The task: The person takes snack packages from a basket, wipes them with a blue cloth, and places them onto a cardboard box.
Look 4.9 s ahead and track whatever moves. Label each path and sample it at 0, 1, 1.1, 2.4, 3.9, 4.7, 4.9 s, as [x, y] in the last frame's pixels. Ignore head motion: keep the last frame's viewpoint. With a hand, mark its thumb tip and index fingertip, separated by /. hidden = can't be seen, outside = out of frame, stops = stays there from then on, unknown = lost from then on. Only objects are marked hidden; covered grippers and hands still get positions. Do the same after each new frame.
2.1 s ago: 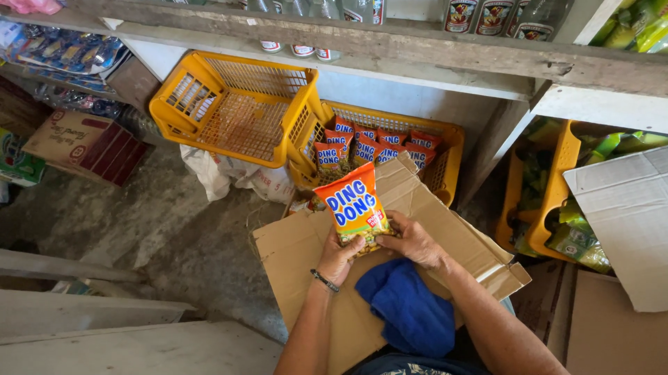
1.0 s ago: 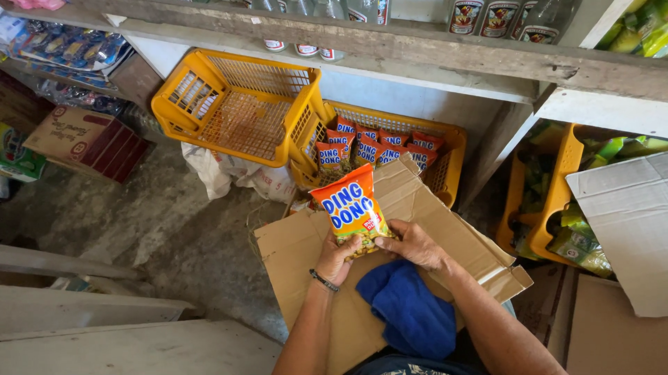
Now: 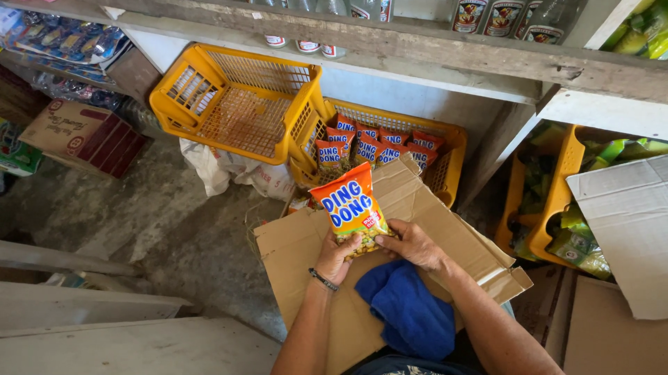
orange Ding Dong snack packet: [352, 210] [350, 213] [348, 212] [384, 232] [389, 254] [397, 225] [401, 219]
left hand: [359, 239]/[348, 221] [356, 239]/[346, 222] [355, 238]/[345, 222] [382, 255]/[376, 233] [390, 258]/[385, 243] [378, 250]/[373, 235] [377, 245]/[372, 235]
right hand: [379, 241]/[378, 234] [378, 245]/[378, 237] [378, 241]/[378, 238] [398, 228]/[393, 216] [409, 223]/[406, 220] [428, 195]/[425, 197] [437, 194]/[434, 197]

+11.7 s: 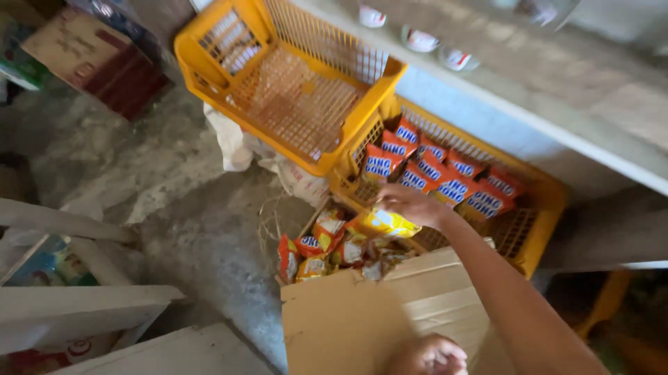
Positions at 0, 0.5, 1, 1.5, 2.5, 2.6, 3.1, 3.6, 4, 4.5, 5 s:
orange Ding Dong snack packet: [384, 224] [456, 313] [459, 328] [454, 332] [446, 324] [446, 325] [457, 332] [500, 348] [430, 306] [406, 297] [401, 317]
blue cloth: hidden outside outside outside outside outside outside outside outside outside [440, 320]
left hand: [456, 369]/[456, 359] [405, 288]/[423, 281] [428, 313]/[429, 311] [409, 310]/[414, 318] [392, 292]/[389, 292] [395, 294]/[392, 292] [399, 291]/[397, 296] outside/[498, 323] [445, 329]/[422, 281] [370, 288]/[403, 278] [378, 282]/[422, 286]
right hand: [379, 203]/[382, 210] [533, 296]/[531, 295] [519, 303]/[516, 300] [500, 325]/[488, 315] [502, 317]/[489, 322] [500, 316]/[489, 323] [528, 325]/[515, 327] [538, 311]/[532, 316] [551, 332]/[534, 308] outside [430, 328]/[438, 297]

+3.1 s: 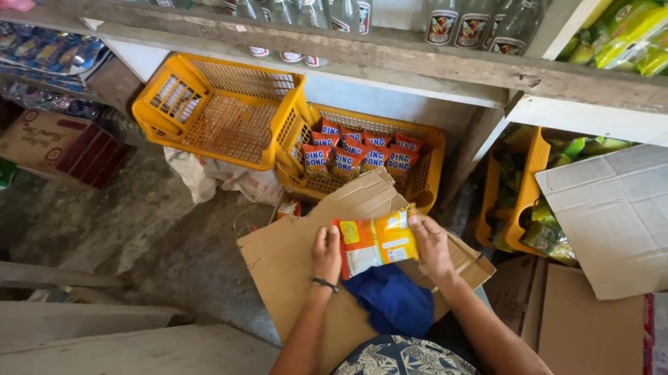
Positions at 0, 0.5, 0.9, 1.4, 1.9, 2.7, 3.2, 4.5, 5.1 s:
orange Ding Dong snack packet: [376, 243] [389, 230] [348, 224] [334, 226] [340, 250] [351, 232] [346, 256] [349, 236] [355, 248]
blue cloth: [392, 299] [392, 299] [392, 299] [385, 290] [352, 228] [326, 251] [340, 212] [329, 229] [357, 199]
left hand: [333, 228]/[335, 236] [402, 267]/[376, 209] [358, 234]/[341, 212] [304, 224]/[330, 215] [317, 227]/[352, 223] [329, 227]/[355, 225] [320, 230]/[361, 225] [328, 230]/[366, 228] [332, 226]/[370, 226]
right hand: [411, 216]/[406, 222] [411, 203]/[410, 208] [406, 202]/[400, 196] [384, 288]/[382, 271] [348, 236]/[349, 214] [326, 265]/[317, 251] [337, 221]/[341, 203] [321, 281]/[310, 255] [353, 210]/[347, 194]

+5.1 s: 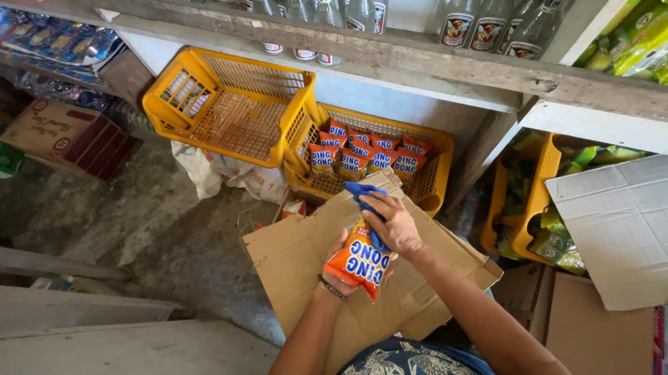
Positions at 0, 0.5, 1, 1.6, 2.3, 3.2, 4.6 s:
orange Ding Dong snack packet: [363, 253] [358, 242] [355, 262] [369, 272] hidden [357, 265] [359, 265]
blue cloth: [367, 203] [341, 234] [351, 210] [400, 249] [369, 216] [350, 229] [349, 217]
left hand: [340, 230]/[378, 231] [344, 230]/[369, 227] [343, 241]/[340, 225] [347, 229]/[378, 247] [325, 230]/[354, 215] [322, 242]/[335, 234] [334, 234]/[362, 230]
right hand: [363, 215]/[357, 198] [333, 268]/[325, 251] [350, 235]/[343, 217] [383, 233]/[379, 229] [366, 248]/[358, 236] [342, 242]/[338, 214] [339, 226]/[340, 209]

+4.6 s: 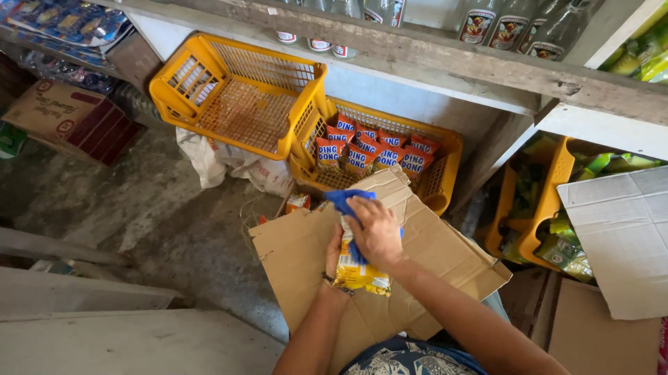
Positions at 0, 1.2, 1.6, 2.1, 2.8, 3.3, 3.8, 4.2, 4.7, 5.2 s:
orange Ding Dong snack packet: [361, 258] [364, 254] [354, 251] [354, 238] [364, 254] [354, 258] [365, 251] [364, 252] [353, 254] [355, 254]
blue cloth: [355, 209] [363, 203] [361, 215] [335, 258] [360, 204] [346, 230] [370, 218] [368, 219] [350, 229] [340, 229]
left hand: [338, 227]/[366, 224] [336, 221]/[372, 219] [326, 225]/[355, 220] [342, 242]/[356, 230] [334, 224]/[367, 222] [337, 233]/[361, 221] [345, 225]/[371, 227] [343, 218]/[374, 220] [332, 226]/[359, 215] [329, 222]/[362, 216]
right hand: [345, 218]/[346, 201] [364, 205]/[363, 190] [358, 225]/[357, 210] [334, 287]/[322, 271] [358, 209]/[358, 195] [342, 253]/[338, 236] [371, 226]/[371, 214] [363, 231]/[368, 213] [346, 260]/[347, 238] [342, 252]/[332, 236]

